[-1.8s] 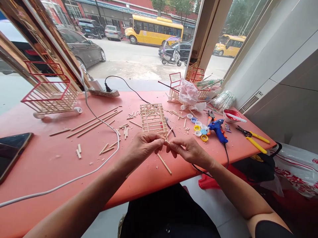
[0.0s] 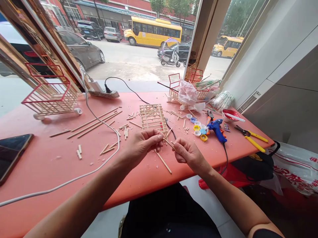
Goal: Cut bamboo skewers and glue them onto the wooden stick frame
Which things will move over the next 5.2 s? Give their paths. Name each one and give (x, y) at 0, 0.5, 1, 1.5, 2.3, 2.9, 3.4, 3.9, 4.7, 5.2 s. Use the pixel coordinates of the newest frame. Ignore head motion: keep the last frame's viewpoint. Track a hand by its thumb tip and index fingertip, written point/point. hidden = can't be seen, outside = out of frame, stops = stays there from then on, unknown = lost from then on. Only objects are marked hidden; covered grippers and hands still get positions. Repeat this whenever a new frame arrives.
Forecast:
blue hot glue gun: (217, 129) (217, 129) (217, 129) (217, 129) (217, 129) (216, 127) (223, 127) (227, 124) (197, 131) (194, 132)
cut bamboo stick: (168, 143) (176, 137) (173, 138) (169, 147) (161, 146) (154, 140) (151, 141) stops
left hand: (167, 136)/(162, 143) (156, 130)/(151, 141) (136, 124)/(142, 127) (169, 138)/(166, 146) (170, 138)/(165, 143) (170, 140)/(164, 139) (168, 136)/(165, 138) stops
right hand: (174, 144)/(175, 151) (181, 137)/(182, 146) (176, 137)/(177, 145) (168, 139)/(167, 147) (214, 130)/(218, 126) (217, 133)/(220, 129) (224, 134)/(226, 131) (221, 135)/(220, 142) (201, 143)/(195, 147) (199, 142)/(196, 148)

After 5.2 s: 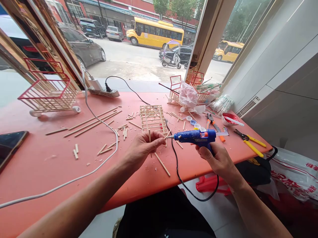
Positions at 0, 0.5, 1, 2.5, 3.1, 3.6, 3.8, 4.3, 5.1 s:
cut bamboo stick: (150, 143) (150, 143) (152, 144) (153, 146) (153, 146) (153, 147) (153, 147) stops
left hand: (168, 138)/(163, 142) (168, 138)/(164, 142) (168, 138)/(165, 145) (169, 138)/(163, 147) (169, 138)/(162, 147) (169, 137)/(162, 148) stops
right hand: (200, 146)/(196, 151) (201, 145)/(200, 153) (201, 147)/(199, 154) (201, 147)/(202, 155) (201, 147)/(203, 156) (200, 148)/(202, 155) (200, 149)/(203, 157) stops

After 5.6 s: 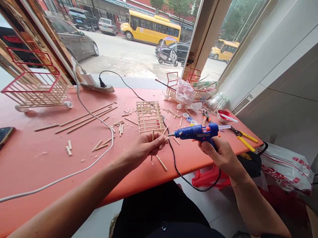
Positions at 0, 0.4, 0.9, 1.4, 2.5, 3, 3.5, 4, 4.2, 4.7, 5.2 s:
blue hot glue gun: (200, 134) (200, 134) (198, 137) (201, 135) (210, 126) stops
cut bamboo stick: (153, 145) (152, 145) (152, 146) (152, 145) (151, 142) (145, 133) (143, 131) (147, 132) (149, 134) (150, 138) (151, 130)
tiny bamboo piece: (166, 138) (166, 138) (166, 138) (165, 137) (163, 133) (156, 125) (156, 124) (164, 120) (162, 121) (160, 125) (162, 125)
left hand: (170, 136)/(161, 145) (168, 136)/(160, 146) (169, 135)/(160, 145) (168, 135)/(161, 145) (166, 133)/(162, 137) (158, 125)/(154, 127) (159, 124)/(153, 128) (155, 120)/(159, 124) (160, 125)/(160, 127) (160, 128)/(160, 131) (158, 129)/(160, 127)
right hand: (201, 141)/(202, 150) (201, 142)/(204, 151) (200, 144)/(202, 153) (202, 142)/(204, 153) (210, 129)/(216, 126) (158, 130)/(154, 126) (154, 126)/(155, 130) (165, 117)/(166, 121) (164, 122)/(165, 124) (162, 125)/(163, 128) (163, 125)/(164, 128)

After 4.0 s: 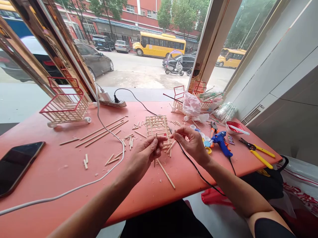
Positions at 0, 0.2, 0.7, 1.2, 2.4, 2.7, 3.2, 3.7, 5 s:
cut bamboo stick: (156, 149) (157, 150) (158, 155) (159, 147) (163, 142) stops
tiny bamboo piece: (171, 136) (169, 137) (168, 141) (169, 141) stops
left hand: (163, 139)/(166, 140) (167, 142)/(168, 142) (168, 145)/(168, 147) (166, 145)/(167, 143) (163, 145)/(166, 143) stops
right hand: (172, 134)/(173, 137) (171, 138)/(172, 140) (169, 141)/(171, 143) (171, 141)/(172, 144) stops

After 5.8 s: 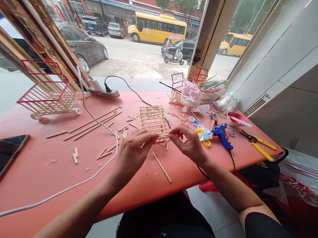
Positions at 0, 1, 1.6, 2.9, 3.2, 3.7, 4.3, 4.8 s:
right hand: (169, 134)/(170, 137) (169, 135)/(170, 138) (168, 136)/(169, 138) (168, 137)/(169, 142) stops

